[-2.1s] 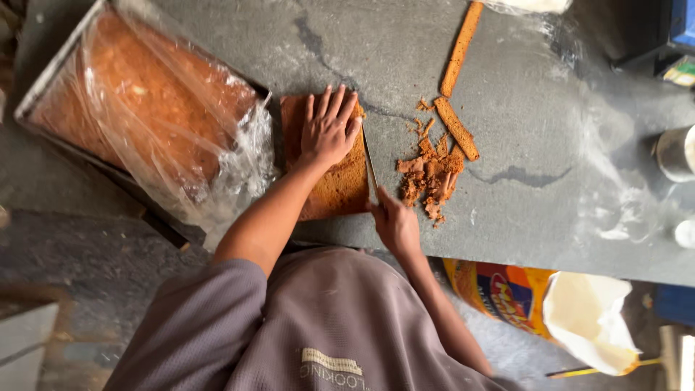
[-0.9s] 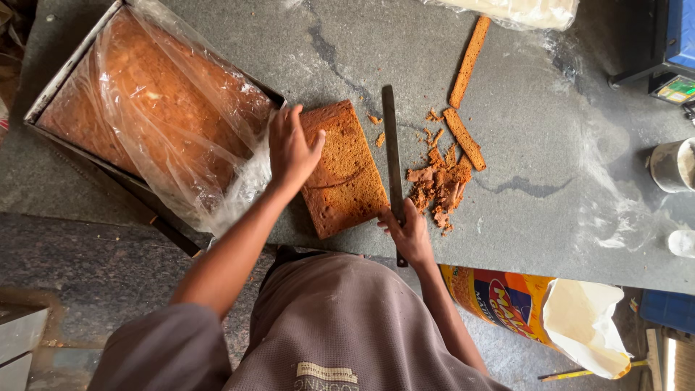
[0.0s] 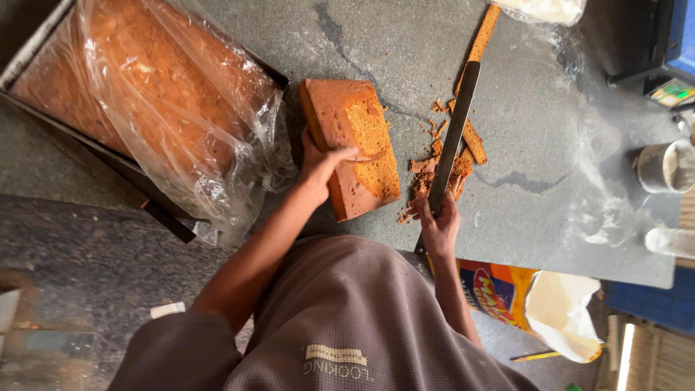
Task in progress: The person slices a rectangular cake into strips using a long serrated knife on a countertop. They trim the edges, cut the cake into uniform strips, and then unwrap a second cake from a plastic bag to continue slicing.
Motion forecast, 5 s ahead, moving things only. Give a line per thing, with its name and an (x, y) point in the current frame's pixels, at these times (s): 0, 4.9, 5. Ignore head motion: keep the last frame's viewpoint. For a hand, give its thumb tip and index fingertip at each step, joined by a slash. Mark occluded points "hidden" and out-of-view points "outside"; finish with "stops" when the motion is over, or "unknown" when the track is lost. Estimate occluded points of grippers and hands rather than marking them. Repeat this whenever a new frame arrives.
small trimmed cake block: (352, 147) outside outside
long serrated knife: (451, 147) (389, 124) (389, 124)
large rectangular cake: (143, 85) (156, 54) (156, 53)
clear plastic bag: (185, 114) (189, 82) (188, 82)
metal baking tray: (141, 89) (154, 53) (153, 55)
left hand: (356, 150)/(314, 122) (274, 125)/(251, 97) (276, 126)/(254, 98)

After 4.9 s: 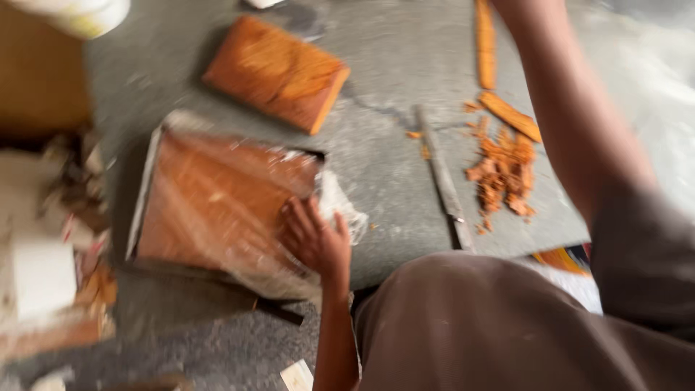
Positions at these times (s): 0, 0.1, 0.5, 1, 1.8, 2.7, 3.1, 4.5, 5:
clear plastic bag: (255, 212) (254, 211) (261, 213) (268, 203) (291, 211) (303, 207) (326, 198) hidden hidden
metal baking tray: (224, 204) (224, 206) (233, 209) (234, 202) (234, 202) (233, 218) (261, 202) (219, 185) (186, 223)
left hand: (331, 210)/(304, 197) (333, 210)/(306, 196) (336, 210)/(309, 197) (320, 202)/(312, 199) (314, 193)/(310, 189) (271, 236)/(264, 237) (290, 246)/(276, 246) (163, 235)/(150, 235) (124, 232)/(93, 227)

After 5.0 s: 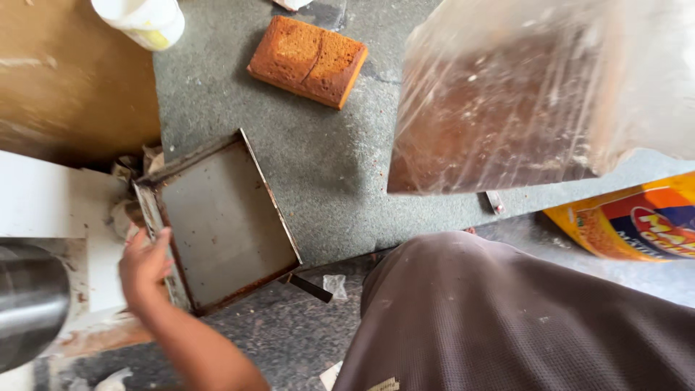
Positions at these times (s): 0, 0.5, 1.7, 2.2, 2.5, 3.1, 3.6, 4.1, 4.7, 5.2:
large rectangular cake: hidden (398, 178) (373, 193) (391, 195) (391, 191) (371, 194) (383, 183) (377, 179) (375, 185) (389, 186)
clear plastic bag: hidden (460, 135) (418, 168) (416, 176) (403, 174) (386, 186) (378, 176) (375, 175) (382, 185) (390, 184)
metal baking tray: (220, 223) (226, 244) stops
left hand: (169, 231)/(148, 229) (324, 198)/(306, 198) (315, 223)/(308, 228) (310, 215)/(308, 225) (301, 209)/(304, 217) (296, 204)/(299, 210) (299, 213)/(297, 212) (311, 216)/(310, 217) (310, 210)/(303, 208) (311, 199)/(314, 213)

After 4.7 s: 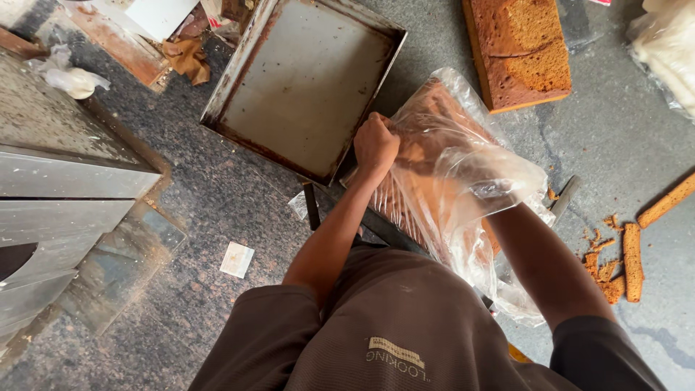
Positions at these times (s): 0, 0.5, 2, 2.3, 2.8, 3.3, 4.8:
large rectangular cake: (440, 174) (452, 187) (464, 181) (470, 186) (503, 195) (491, 194) (463, 169)
clear plastic bag: (456, 185) (467, 194) (473, 197) (469, 200) (479, 188) (477, 185) (442, 148)
left hand: (388, 132)/(384, 124) (405, 129)/(388, 139) (424, 111)/(419, 122) (414, 114)/(414, 119) (415, 112)/(417, 105) (437, 109)/(414, 113) (389, 48)/(382, 63)
right hand: (405, 161)/(400, 131) (401, 174)/(394, 142) (407, 187)/(399, 152) (427, 203)/(423, 165) (444, 222)/(445, 183) (439, 208)/(434, 168) (450, 204)/(444, 173)

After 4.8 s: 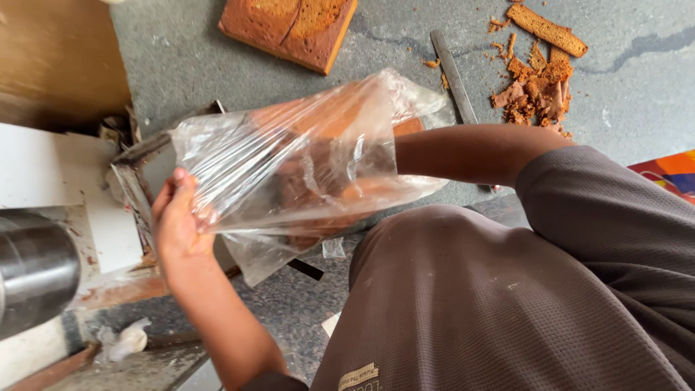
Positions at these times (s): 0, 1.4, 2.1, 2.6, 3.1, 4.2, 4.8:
large rectangular cake: (337, 157) (340, 164) (345, 156) (348, 149) (385, 122) (383, 143) (382, 140)
clear plastic bag: (299, 168) (308, 165) (313, 162) (283, 167) (349, 140) (308, 172) (295, 146)
left hand: (179, 175)/(189, 184) (248, 198)/(232, 194) (257, 184)/(256, 184) (167, 180)/(178, 178) (239, 175)/(251, 181) (212, 152)/(214, 161) (280, 191)/(224, 190)
right hand: (356, 188)/(331, 173) (417, 153)/(428, 134) (400, 139)/(402, 124) (411, 139)/(403, 113) (440, 109)/(433, 74) (446, 110)/(448, 75) (462, 133)/(462, 114)

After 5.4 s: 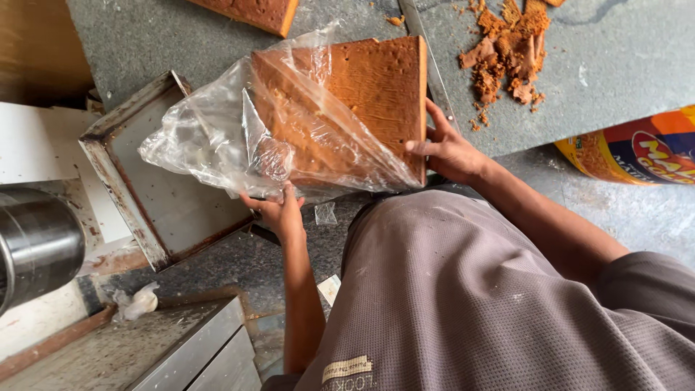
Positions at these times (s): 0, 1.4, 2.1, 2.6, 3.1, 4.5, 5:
long serrated knife: (430, 71) (430, 71) (419, 62) (483, 60) (351, 106) (298, 117) (293, 104)
large rectangular cake: (342, 112) (348, 90) (346, 95) (349, 85) (362, 100) (352, 103) (347, 102)
clear plastic bag: (261, 130) (219, 153) (177, 157) stops
left hand: (289, 184)/(241, 192) (209, 218)/(148, 213) (285, 102)/(257, 95) (339, 111)/(309, 79) (361, 119)/(326, 70) (257, 99)/(242, 84) (353, 142)/(327, 80)
right hand: (413, 148)/(421, 101) (434, 99)/(433, 73) (465, 125)/(465, 89) (487, 102)/(486, 96) (412, 143)/(419, 128) (379, 168)/(385, 152) (380, 165)/(382, 146)

